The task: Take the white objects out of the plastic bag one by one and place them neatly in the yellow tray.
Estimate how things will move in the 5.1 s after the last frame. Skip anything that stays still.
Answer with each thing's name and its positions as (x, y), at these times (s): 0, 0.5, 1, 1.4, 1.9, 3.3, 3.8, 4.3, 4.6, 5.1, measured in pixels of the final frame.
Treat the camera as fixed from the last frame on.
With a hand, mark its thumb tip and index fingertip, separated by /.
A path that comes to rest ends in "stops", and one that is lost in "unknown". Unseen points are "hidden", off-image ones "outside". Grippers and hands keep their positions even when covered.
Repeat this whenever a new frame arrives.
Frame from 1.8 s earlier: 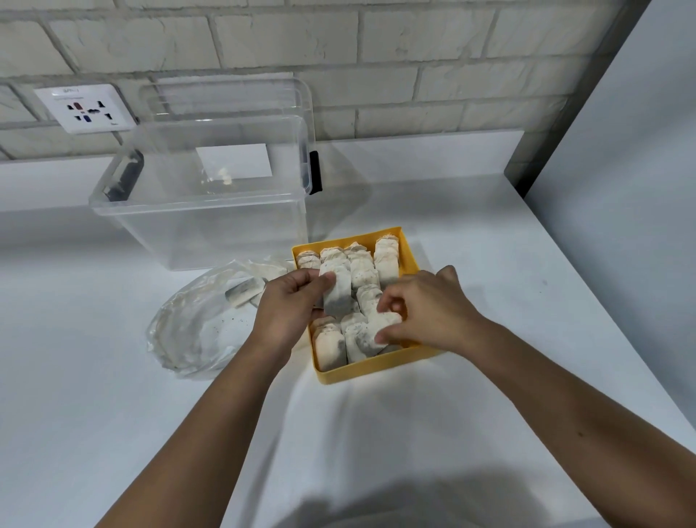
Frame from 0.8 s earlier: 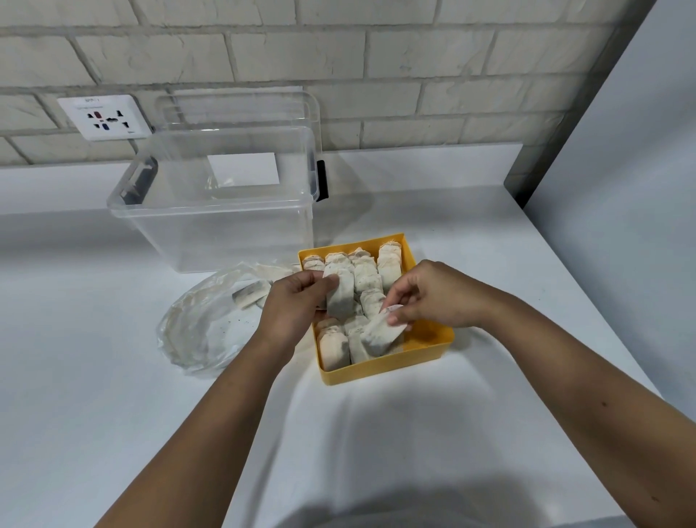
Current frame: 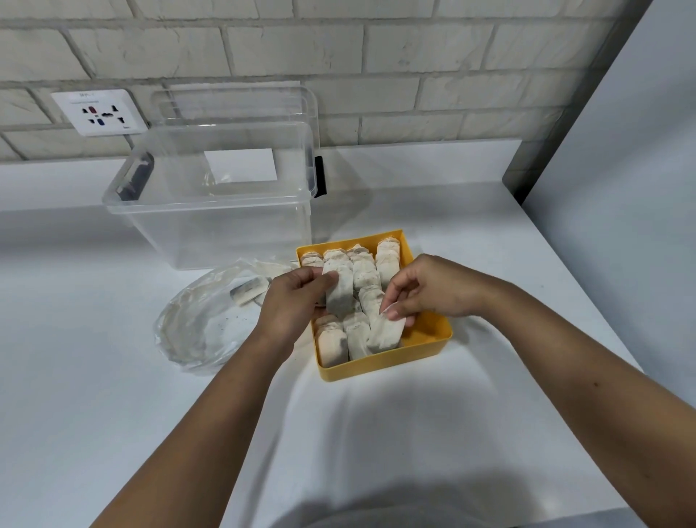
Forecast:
clear plastic bag: (221, 315) (221, 315) (221, 315) (221, 315) (221, 315) (221, 315) (225, 320) (224, 325) (221, 326) (219, 330)
white tea bag: hidden hidden (378, 273) (399, 286) (393, 284) hidden (389, 290) stops
white tea bag: (339, 291) (346, 295) (345, 278) (340, 283) (354, 281) hidden hidden hidden hidden hidden
white tea bag: hidden hidden hidden hidden hidden hidden hidden hidden (233, 295) (216, 296)
left hand: (333, 273)/(339, 281) (342, 281)/(343, 285) (354, 272)/(350, 276) (339, 270)/(342, 280) (352, 272)/(352, 275) (230, 251)/(226, 223) (198, 278)/(196, 278) (194, 285)/(192, 288) (190, 289)/(192, 291) (201, 296)/(192, 267)
right hand: (388, 317)/(383, 311) (377, 323)/(365, 309) (382, 262)/(391, 260) (398, 279)/(406, 279) (385, 266)/(393, 242) (305, 272)/(300, 266) (225, 327)/(237, 314) (241, 317)/(228, 300) (234, 298)/(247, 289) (224, 290)/(230, 289)

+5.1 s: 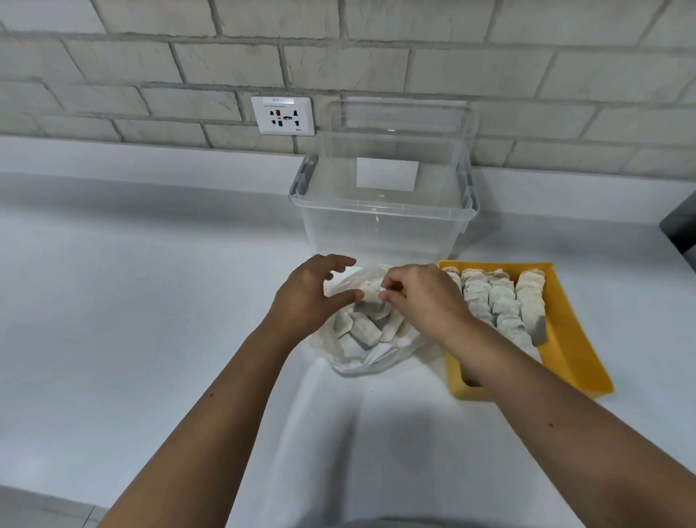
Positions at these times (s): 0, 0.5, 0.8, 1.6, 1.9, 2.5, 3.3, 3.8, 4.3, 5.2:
white tea bag: (371, 294) (363, 286) (359, 288) (325, 286) (339, 288) (329, 282) (347, 288) (372, 302) (343, 286) (370, 272)
white tea bag: hidden (382, 295) (371, 321) (329, 291) (341, 293) (334, 286) (350, 293) hidden hidden hidden
white tea bag: (365, 331) (365, 331) (365, 330) (365, 327) (369, 299) (339, 284) (354, 291) (378, 306) (351, 290) (379, 277)
white tea bag: hidden hidden hidden hidden hidden (383, 329) (386, 332) (389, 309) (360, 292) (387, 279)
white tea bag: hidden hidden hidden hidden hidden hidden hidden hidden (390, 328) (443, 304)
left hand: (362, 292)/(355, 263) (354, 269)/(350, 274) (352, 281)/(353, 284) (313, 276)/(317, 273) (328, 275)/(332, 277) (326, 273)/(325, 276) (343, 278)/(345, 280) (362, 284)/(376, 295) (342, 280)/(344, 278) (368, 268)/(372, 266)
right hand: (380, 290)/(383, 290) (383, 282)/(391, 286) (375, 298)/(381, 300) (368, 335)/(380, 331) (374, 309)/(380, 306) (365, 309)/(370, 305) (386, 343)/(379, 321) (382, 299)/(386, 270) (381, 304)/(379, 294) (458, 287)/(446, 284)

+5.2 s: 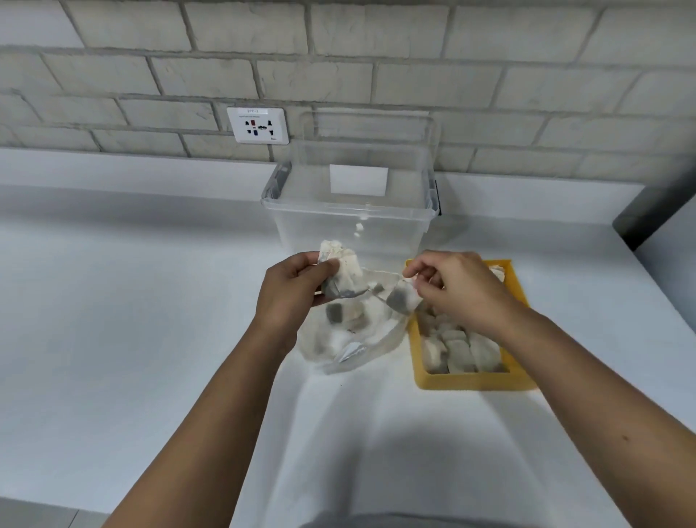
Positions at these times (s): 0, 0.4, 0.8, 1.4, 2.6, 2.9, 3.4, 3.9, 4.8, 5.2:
white tea bag: (335, 268) (443, 299) (465, 301) (460, 295) (469, 304) (468, 304) hidden hidden (460, 301) (457, 299)
white tea bag: (344, 272) (453, 306) (475, 308) (469, 300) (476, 310) (478, 309) (488, 309) (498, 307) (518, 343) (508, 332)
white tea bag: (351, 274) (457, 307) (478, 312) (472, 306) (507, 332) (503, 332) hidden hidden (503, 320) hidden
white tea bag: (403, 296) (522, 327) (516, 336) (502, 320) (503, 310) hidden hidden hidden hidden hidden
left hand: (333, 264)/(337, 262) (441, 293)/(442, 290) (461, 299)/(463, 297) (459, 294)/(458, 291) (466, 295)/(466, 294) (464, 298)/(462, 294) (466, 291)/(476, 298) (480, 291)/(486, 300) (452, 293)/(455, 300) (449, 291)/(452, 298)
right hand: (417, 280)/(407, 277) (521, 311)/(517, 312) (512, 310)/(509, 313) (497, 289)/(494, 283) (509, 313)/(517, 314) (500, 308)/(511, 307) (481, 310)/(488, 287) (496, 298)/(496, 299) (516, 322)/(516, 324) (507, 309)/(514, 315)

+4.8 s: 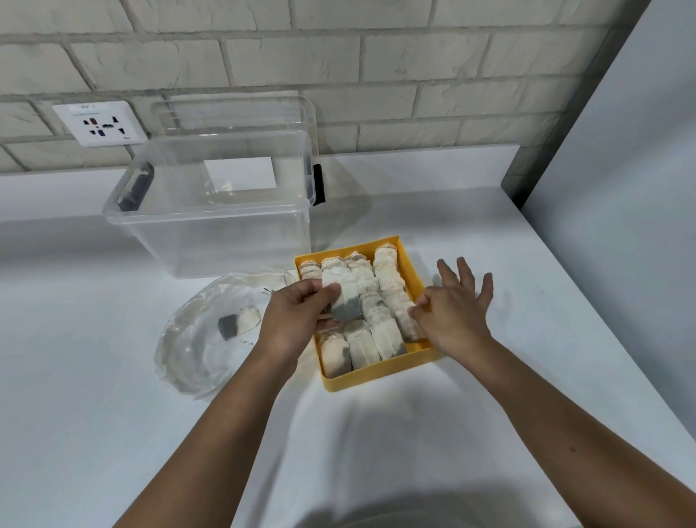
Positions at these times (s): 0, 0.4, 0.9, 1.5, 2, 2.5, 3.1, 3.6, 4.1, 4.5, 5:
white tea bag: (339, 294) (338, 292) (352, 284) (346, 296) (347, 298) (401, 295) (414, 338) (415, 333) stops
white tea bag: (346, 298) (343, 296) (369, 296) (414, 334) (409, 329) (411, 332) hidden hidden hidden hidden hidden
left hand: (335, 287)/(340, 293) (333, 284)/(338, 290) (363, 283)/(358, 288) (351, 288)/(345, 298) (351, 285)/(347, 296) (396, 281)/(395, 288) (405, 323)/(399, 320) (354, 297)/(352, 296) (224, 307)/(214, 273) (190, 305)/(201, 279) (179, 308)/(197, 281)
right hand: (408, 301)/(412, 303) (400, 289)/(410, 293) (364, 277)/(366, 265) (402, 318)/(405, 315) (399, 314)/(409, 298) (404, 278)/(411, 279) (409, 320)/(415, 315) (402, 303)/(405, 279) (241, 332)/(231, 319) (239, 328)/(258, 293) (251, 323)/(248, 297)

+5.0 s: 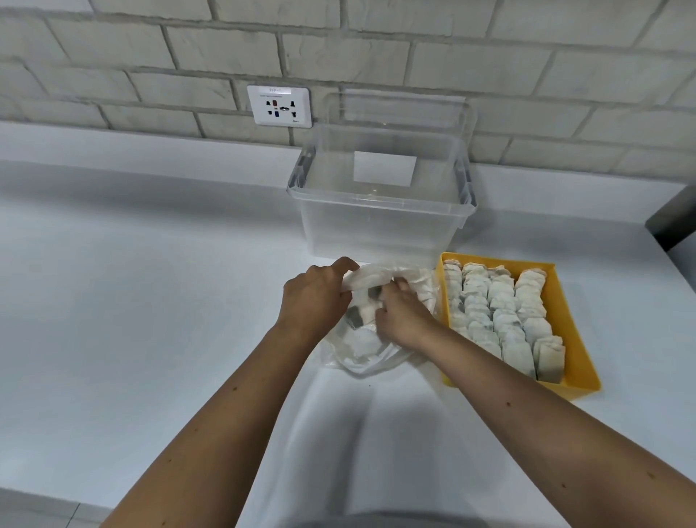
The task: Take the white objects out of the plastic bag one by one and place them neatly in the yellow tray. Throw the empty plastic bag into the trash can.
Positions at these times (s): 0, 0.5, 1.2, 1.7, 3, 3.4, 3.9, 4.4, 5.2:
yellow plastic tray: (513, 326) (513, 326) (513, 326) (513, 326) (513, 326) (513, 326) (510, 328) (523, 327) (515, 250)
clear plastic bag: (376, 320) (374, 322) (360, 313) stops
white tea bag: (361, 316) (356, 322) (408, 296) (463, 300) (565, 330) (564, 368) (558, 363) hidden hidden
left hand: (337, 283)/(351, 262) (337, 284)/(348, 264) (407, 296)/(419, 274) (444, 297)/(457, 286) (567, 315)/(569, 318) (563, 352)/(544, 357) (481, 321)/(471, 284) (467, 313)/(476, 299) (474, 236)/(471, 229)
right hand: (382, 311)/(378, 285) (350, 322)/(347, 306) (417, 303)/(415, 302) (545, 317)/(526, 317) (572, 326)/(577, 322) (570, 364)/(571, 358) (581, 339)/(587, 313) (613, 339)/(587, 325) (587, 252)/(568, 249)

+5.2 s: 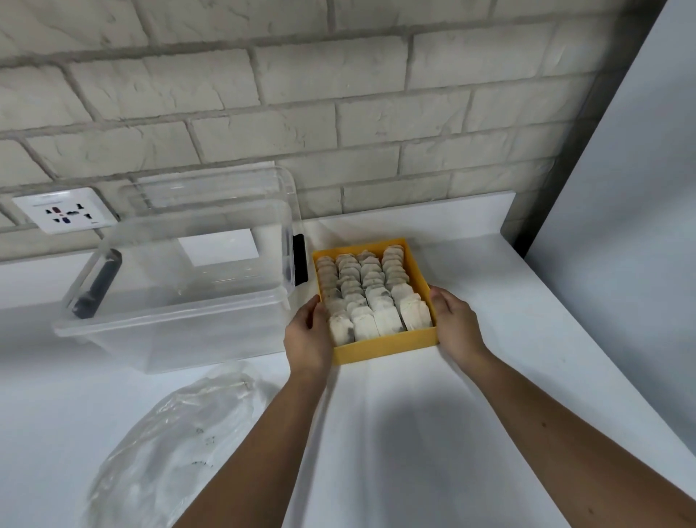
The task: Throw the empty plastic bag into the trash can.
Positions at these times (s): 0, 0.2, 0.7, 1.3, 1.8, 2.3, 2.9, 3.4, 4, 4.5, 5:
yellow plastic tray: (375, 302) (373, 293) (371, 285) (372, 282) (373, 276) (378, 278) (378, 278) (378, 278) (378, 278) (378, 278) hidden
clear plastic bag: (179, 452) (179, 452) (179, 452) (179, 452) (179, 452) (203, 458) (168, 498) outside outside outside outside
left hand: (319, 306)/(320, 294) (318, 296)/(320, 287) (321, 299)/(321, 284) (323, 292)/(323, 280) (346, 344)/(344, 323) (158, 458)/(133, 418) (125, 472)/(139, 478) outside outside outside outside
right hand: (436, 290)/(424, 287) (432, 277)/(421, 277) (432, 272)/(421, 271) (430, 270)/(419, 268) (399, 286)/(405, 262) (241, 415)/(261, 396) (167, 459)/(179, 445) outside outside outside outside

